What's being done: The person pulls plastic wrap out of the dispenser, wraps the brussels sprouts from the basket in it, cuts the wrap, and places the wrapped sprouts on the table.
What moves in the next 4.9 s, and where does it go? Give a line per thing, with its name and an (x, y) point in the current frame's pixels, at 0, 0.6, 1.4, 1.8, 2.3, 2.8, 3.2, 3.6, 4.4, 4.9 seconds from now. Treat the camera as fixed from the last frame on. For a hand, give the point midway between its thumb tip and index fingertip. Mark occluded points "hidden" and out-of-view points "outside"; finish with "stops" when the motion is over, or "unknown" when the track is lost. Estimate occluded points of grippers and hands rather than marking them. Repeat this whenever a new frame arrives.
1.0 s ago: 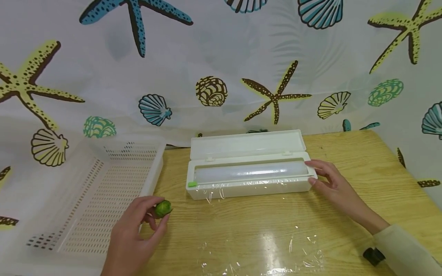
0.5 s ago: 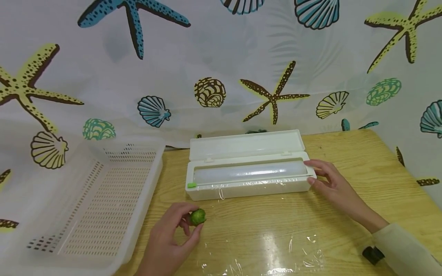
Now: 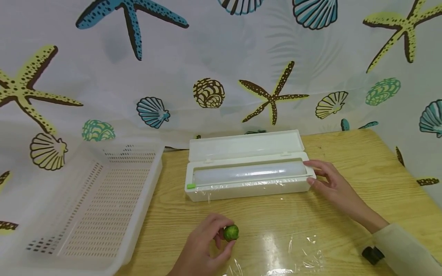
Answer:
green brussels sprout: (231, 232) (246, 242) (254, 249) (254, 250) (251, 249) stops
left hand: (222, 223) (234, 233) (241, 240) (241, 241) (239, 239) (238, 238) (233, 238) (223, 240) (209, 254) (204, 262)
right hand: (286, 167) (286, 168) (285, 167) (285, 167) (289, 169) (293, 172) (296, 178) (294, 191) (286, 232) (287, 248)

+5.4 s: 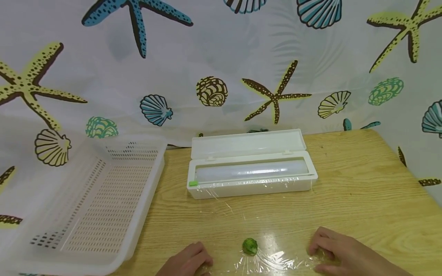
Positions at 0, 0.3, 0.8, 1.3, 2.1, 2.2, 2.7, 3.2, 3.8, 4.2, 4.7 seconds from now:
clear plastic wrap sheet: (260, 233) (260, 233) (259, 232) (259, 229) (258, 225) stops
left hand: (203, 257) (198, 257) (194, 256) (194, 250) (196, 242) (196, 240) (197, 238) (195, 239) (211, 238) (222, 236) (233, 237)
right hand: (292, 249) (293, 249) (294, 248) (295, 244) (291, 232) (291, 231) (288, 229) (291, 226) (272, 230) (258, 233) (244, 234)

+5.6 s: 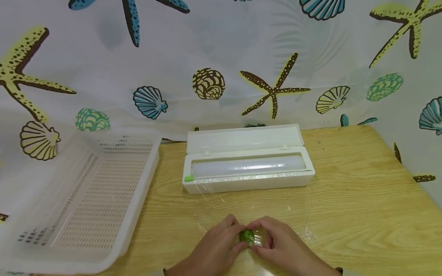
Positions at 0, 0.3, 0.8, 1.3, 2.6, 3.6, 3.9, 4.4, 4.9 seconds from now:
green brussels sprout: (247, 237) (246, 233) (247, 229) (245, 224) (246, 217) stops
clear plastic wrap sheet: (253, 216) (252, 214) (252, 209) (251, 206) (247, 205) (220, 215) stops
left hand: (234, 227) (232, 223) (231, 220) (232, 217) (212, 193) (189, 170) (191, 169) (190, 169) (187, 168)
right hand: (235, 227) (234, 225) (233, 220) (232, 214) (233, 206) (228, 198) (219, 195) (208, 185) (198, 178)

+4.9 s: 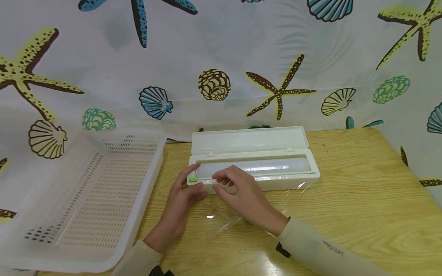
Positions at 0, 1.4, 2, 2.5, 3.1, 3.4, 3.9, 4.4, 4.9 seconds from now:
green slide cutter: (193, 179) (192, 179) (194, 179) (195, 179) (197, 179) (199, 178) (205, 179) (212, 178) (213, 178)
right hand: (203, 179) (187, 176) (189, 176) (190, 176) (191, 176) (192, 176) (196, 176) (203, 176) (204, 176)

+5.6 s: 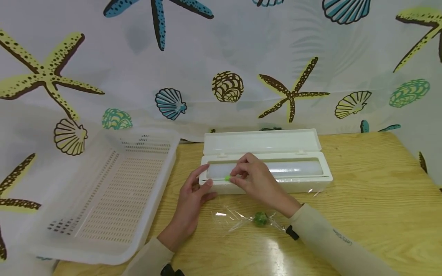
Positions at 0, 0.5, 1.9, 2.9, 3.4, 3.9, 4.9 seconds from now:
green slide cutter: (228, 178) (235, 178) (260, 177) (281, 177) (292, 176) (296, 175) (297, 176)
right hand: (218, 176) (225, 176) (249, 174) (266, 174) (277, 173) (281, 173) (282, 173)

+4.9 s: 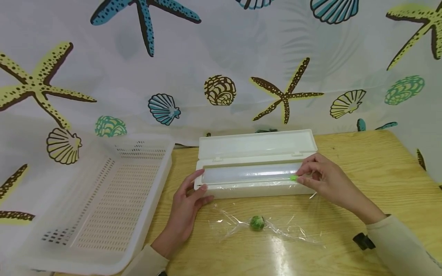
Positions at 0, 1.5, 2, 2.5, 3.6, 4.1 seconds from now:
green slide cutter: (294, 178) (303, 177) (311, 176) (313, 176) (317, 176) (322, 176)
right hand: (278, 175) (288, 174) (296, 174) (297, 174) (301, 174) (305, 174)

